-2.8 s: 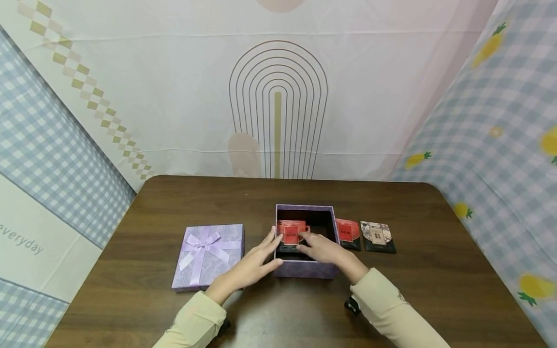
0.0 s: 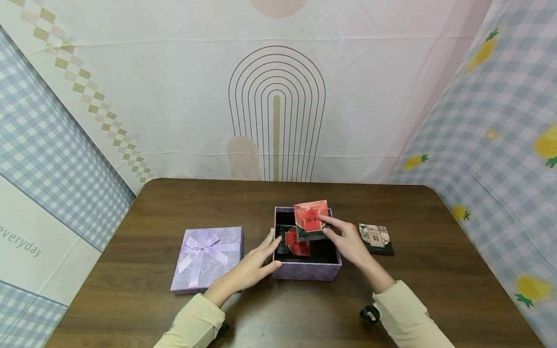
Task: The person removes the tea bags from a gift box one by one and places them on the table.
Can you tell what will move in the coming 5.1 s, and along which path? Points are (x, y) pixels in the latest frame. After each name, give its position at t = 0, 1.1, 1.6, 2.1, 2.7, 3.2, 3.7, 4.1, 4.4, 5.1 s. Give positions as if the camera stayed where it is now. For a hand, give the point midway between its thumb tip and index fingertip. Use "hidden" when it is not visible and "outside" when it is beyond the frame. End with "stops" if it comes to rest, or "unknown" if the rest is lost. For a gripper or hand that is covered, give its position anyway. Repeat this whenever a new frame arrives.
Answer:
red and black tea bag: (312, 220) (340, 219) (358, 220) (374, 224) (386, 230) (396, 235) (402, 237) (407, 237) stops
right hand: (321, 222) (351, 222) (369, 223) (385, 227) (397, 233) (407, 236) (414, 238) (419, 240) (422, 239) unknown

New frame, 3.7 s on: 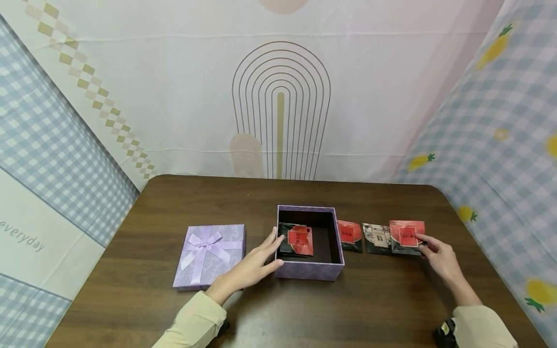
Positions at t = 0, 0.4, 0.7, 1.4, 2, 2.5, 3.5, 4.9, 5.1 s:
red and black tea bag: (298, 240) (298, 240) (298, 240) (298, 240) (298, 240) (298, 240) (295, 240) (288, 233) (288, 233)

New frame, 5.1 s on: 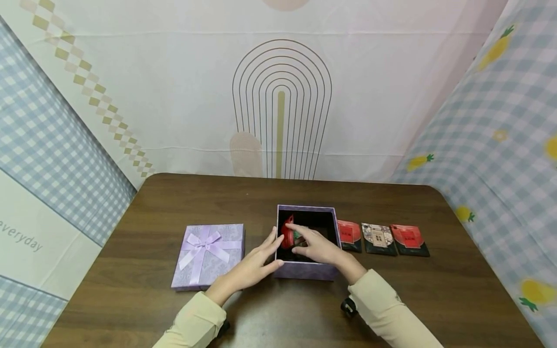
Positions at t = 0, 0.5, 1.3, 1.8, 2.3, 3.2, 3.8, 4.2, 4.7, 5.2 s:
red and black tea bag: (288, 233) (286, 234) (291, 231) (301, 222) (312, 218) (342, 219) (357, 223) (375, 230) (363, 256) (355, 269)
right hand: (291, 236) (288, 234) (297, 230) (307, 219) (319, 212) (349, 212) (367, 216) (382, 222) (368, 245) (357, 257)

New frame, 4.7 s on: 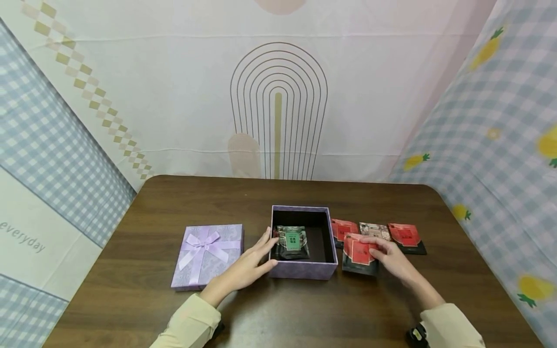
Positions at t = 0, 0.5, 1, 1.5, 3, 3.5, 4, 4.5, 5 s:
red and black tea bag: (359, 253) (351, 266) (350, 267) (348, 269) (350, 260) stops
right hand: (365, 244) (354, 255) (352, 256) (355, 258) (312, 217) (299, 222) (294, 229) (297, 243) (294, 240)

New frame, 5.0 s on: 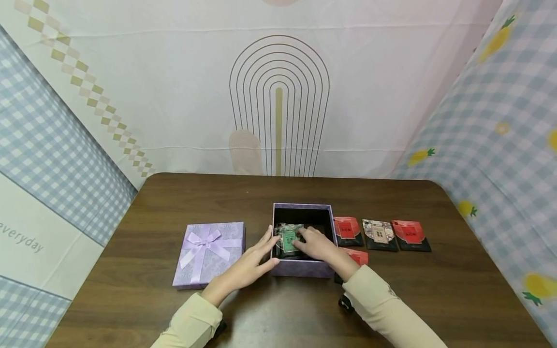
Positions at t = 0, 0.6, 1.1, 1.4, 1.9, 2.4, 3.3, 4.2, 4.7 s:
green tea bag: (291, 239) (286, 236) (286, 234) (287, 230) (289, 223) (296, 222) (317, 227) (337, 234) (351, 239)
right hand: (296, 238) (285, 241) (285, 240) (287, 237) (292, 229) (299, 226) (321, 232) (343, 237) (356, 241)

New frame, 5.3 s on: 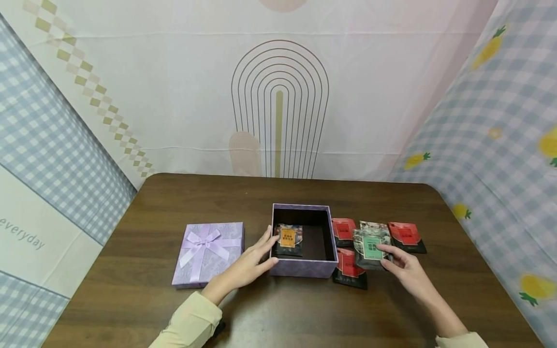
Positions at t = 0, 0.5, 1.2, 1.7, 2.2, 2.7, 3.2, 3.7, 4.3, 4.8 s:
green tea bag: (372, 249) (385, 262) (388, 271) stops
right hand: (379, 251) (391, 263) (395, 276) (393, 276) (393, 275) (384, 245) (347, 228) (308, 227) (294, 231) (294, 239)

